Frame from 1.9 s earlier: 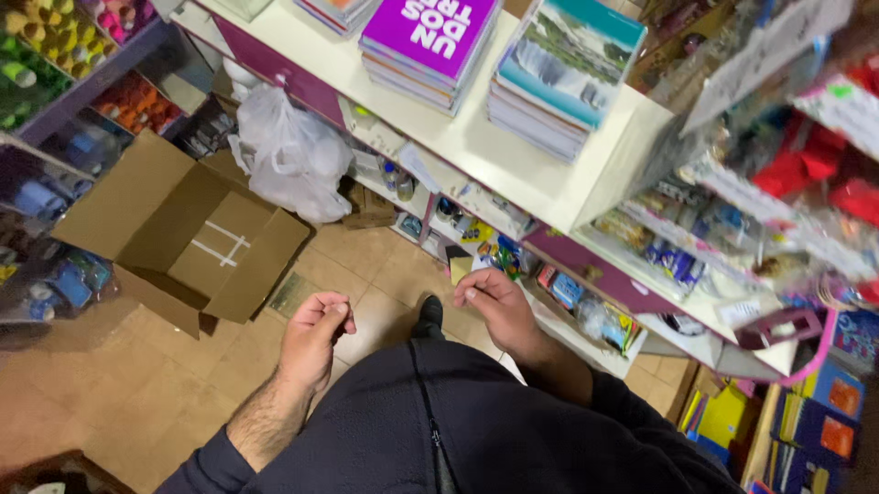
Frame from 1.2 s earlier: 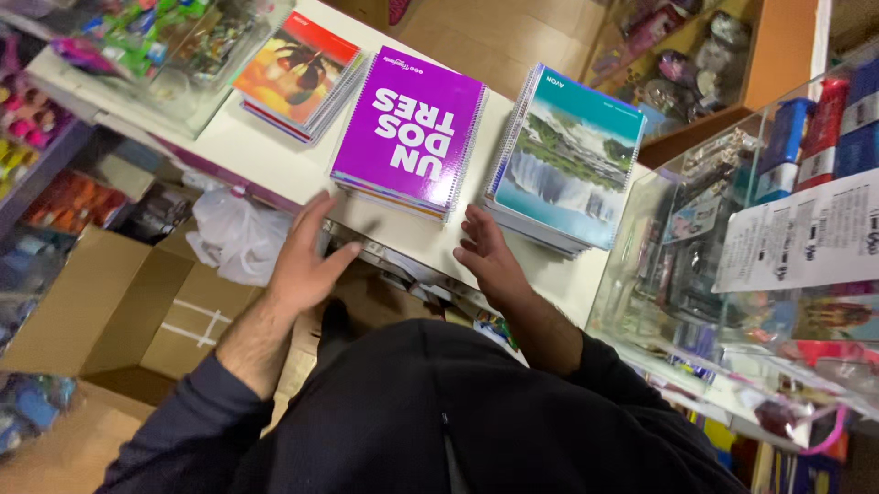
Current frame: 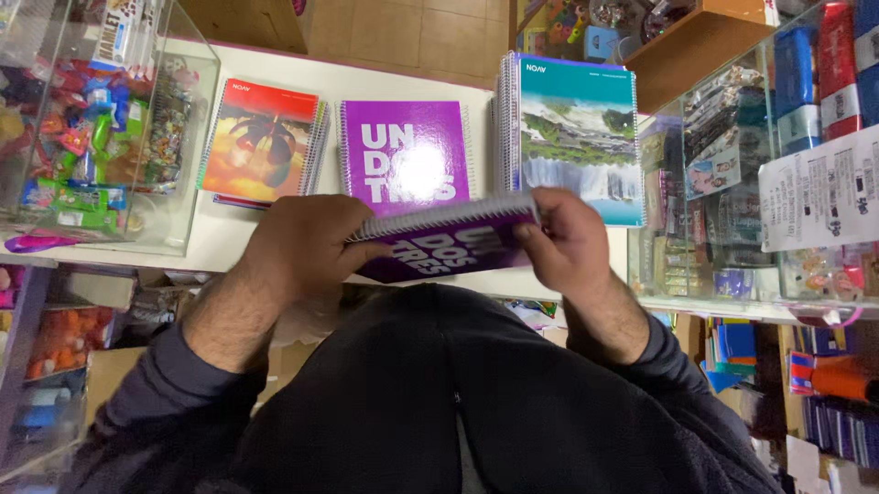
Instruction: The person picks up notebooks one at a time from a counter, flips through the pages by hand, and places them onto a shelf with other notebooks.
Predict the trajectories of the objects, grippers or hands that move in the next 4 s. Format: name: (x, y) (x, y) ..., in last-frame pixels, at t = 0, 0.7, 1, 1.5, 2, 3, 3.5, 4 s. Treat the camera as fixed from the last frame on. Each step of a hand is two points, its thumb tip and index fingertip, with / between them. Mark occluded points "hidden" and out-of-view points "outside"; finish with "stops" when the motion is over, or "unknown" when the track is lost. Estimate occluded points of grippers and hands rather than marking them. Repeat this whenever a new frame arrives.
purple spiral notebook with striped back: (446, 242) (394, 161) (395, 157) (381, 165) (386, 166) (370, 206) (415, 214) (465, 310)
left hand: (389, 246)/(364, 222) (374, 221)/(338, 177) (405, 255)/(360, 191) (318, 232)/(302, 208) (344, 228)/(337, 214) (316, 262)/(298, 231) (357, 283)/(333, 264) (399, 394)/(411, 346)
right hand: (523, 229)/(528, 201) (465, 261)/(478, 203) (474, 256)/(476, 204) (465, 258)/(474, 200) (479, 251)/(479, 202) (490, 282)/(474, 241) (504, 239)/(471, 243) (503, 380)/(510, 350)

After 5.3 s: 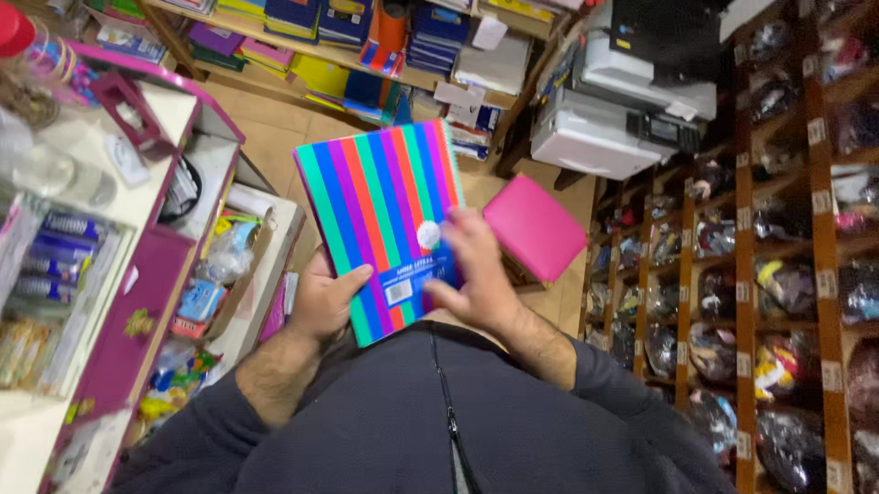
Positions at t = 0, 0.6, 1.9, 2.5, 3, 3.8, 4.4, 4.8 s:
purple spiral notebook with striped back: (385, 231) (401, 51) outside outside stops
left hand: (369, 269)/(357, 235) (349, 87)/(351, 69) outside outside outside (330, 184)/(319, 175) (324, 492)/(306, 492) outside
right hand: (423, 284)/(439, 222) (445, 78)/(446, 62) outside outside outside (378, 115)/(361, 117) (305, 410)/(295, 423) outside

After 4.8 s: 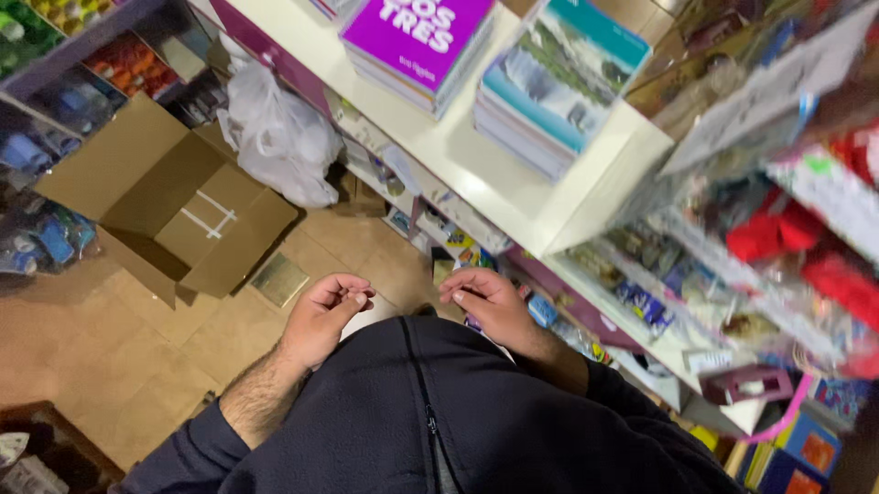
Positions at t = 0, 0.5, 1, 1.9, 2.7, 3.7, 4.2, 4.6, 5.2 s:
purple UN DOS TRES spiral notebook: (419, 27) (419, 27) (421, 15) outside (384, 36) (362, 125) (406, 362) outside outside
left hand: (365, 299)/(368, 283) (367, 165)/(367, 148) (360, 69)/(362, 26) (385, 46)/outside (330, 70)/(329, 53) (340, 97)/(365, 87) (405, 294)/(431, 303) (435, 456)/(433, 462) outside
right hand: (453, 295)/(445, 283) (461, 185)/(466, 153) (434, 120)/(465, 94) (384, 5)/outside (449, 140)/(453, 124) (367, 189)/(378, 177) (366, 442)/(389, 433) outside outside

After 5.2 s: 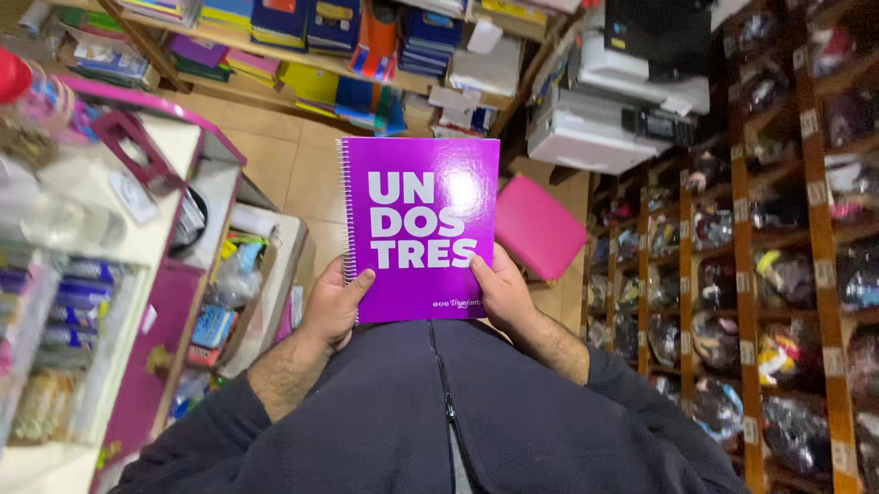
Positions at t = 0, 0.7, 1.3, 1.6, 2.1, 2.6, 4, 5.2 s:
purple UN DOS TRES spiral notebook: (419, 229) (357, 20) outside outside outside outside outside hidden
left hand: (367, 268)/(365, 259) (320, 60)/(320, 57) outside outside outside outside (328, 441)/(326, 438) outside
right hand: (476, 255)/(469, 239) (440, 98)/(431, 81) outside outside outside outside (367, 330)/(358, 338) outside

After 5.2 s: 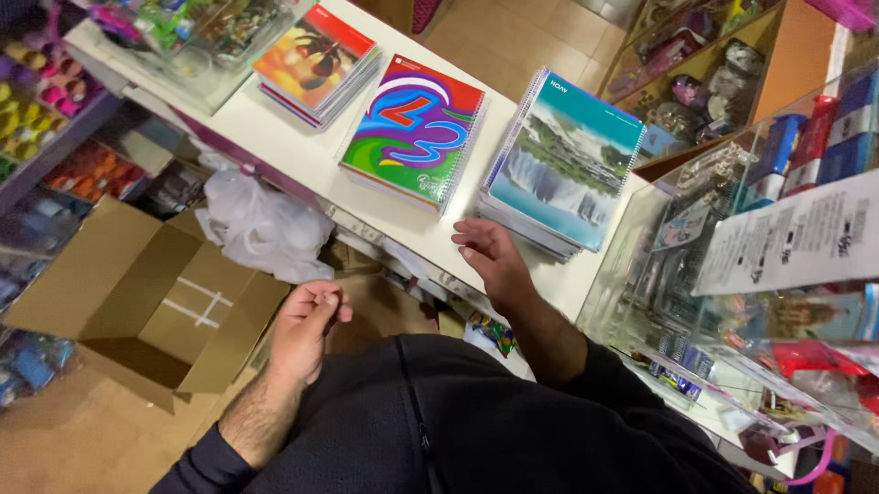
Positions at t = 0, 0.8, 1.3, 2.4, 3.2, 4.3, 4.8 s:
multicolored Exito E7 spiral notebook: (413, 130) (421, 119) (420, 122) (411, 137) (409, 128) (393, 138) (412, 164)
left hand: (333, 299)/(335, 289) (340, 209)/(355, 168) (330, 135)/(328, 73) (359, 159)/(357, 122) (366, 187)/(372, 139) (342, 153)/(339, 134) (356, 197)/(347, 207)
right hand: (463, 253)/(468, 224) (453, 199)/(478, 189) (481, 163)/(487, 160) (418, 210)/(451, 183) (440, 197)/(462, 178) (440, 218)/(448, 206) (444, 227)/(439, 223)

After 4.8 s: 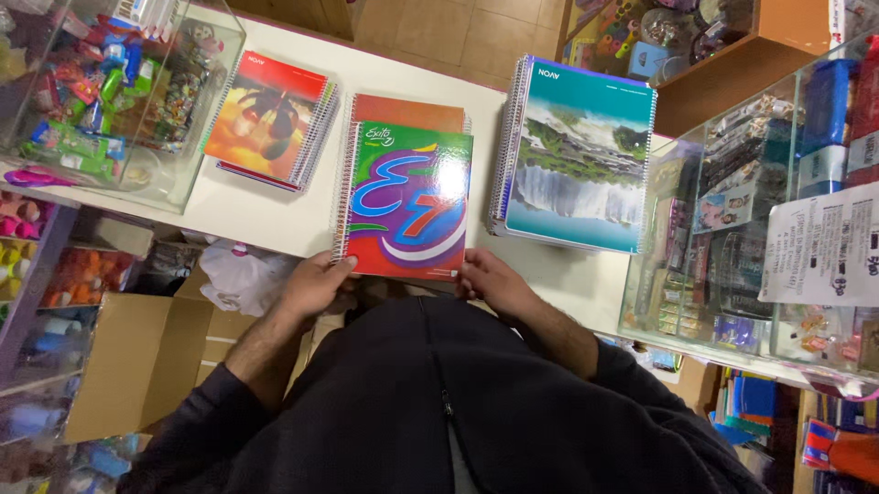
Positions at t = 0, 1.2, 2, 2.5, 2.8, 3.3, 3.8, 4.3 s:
multicolored Exito E7 spiral notebook: (407, 200) (506, 490) outside outside outside outside outside outside
left hand: (360, 256)/(353, 265) (424, 479)/(456, 439) outside outside outside outside outside outside
right hand: (462, 265)/(453, 257) outside outside outside outside outside outside outside

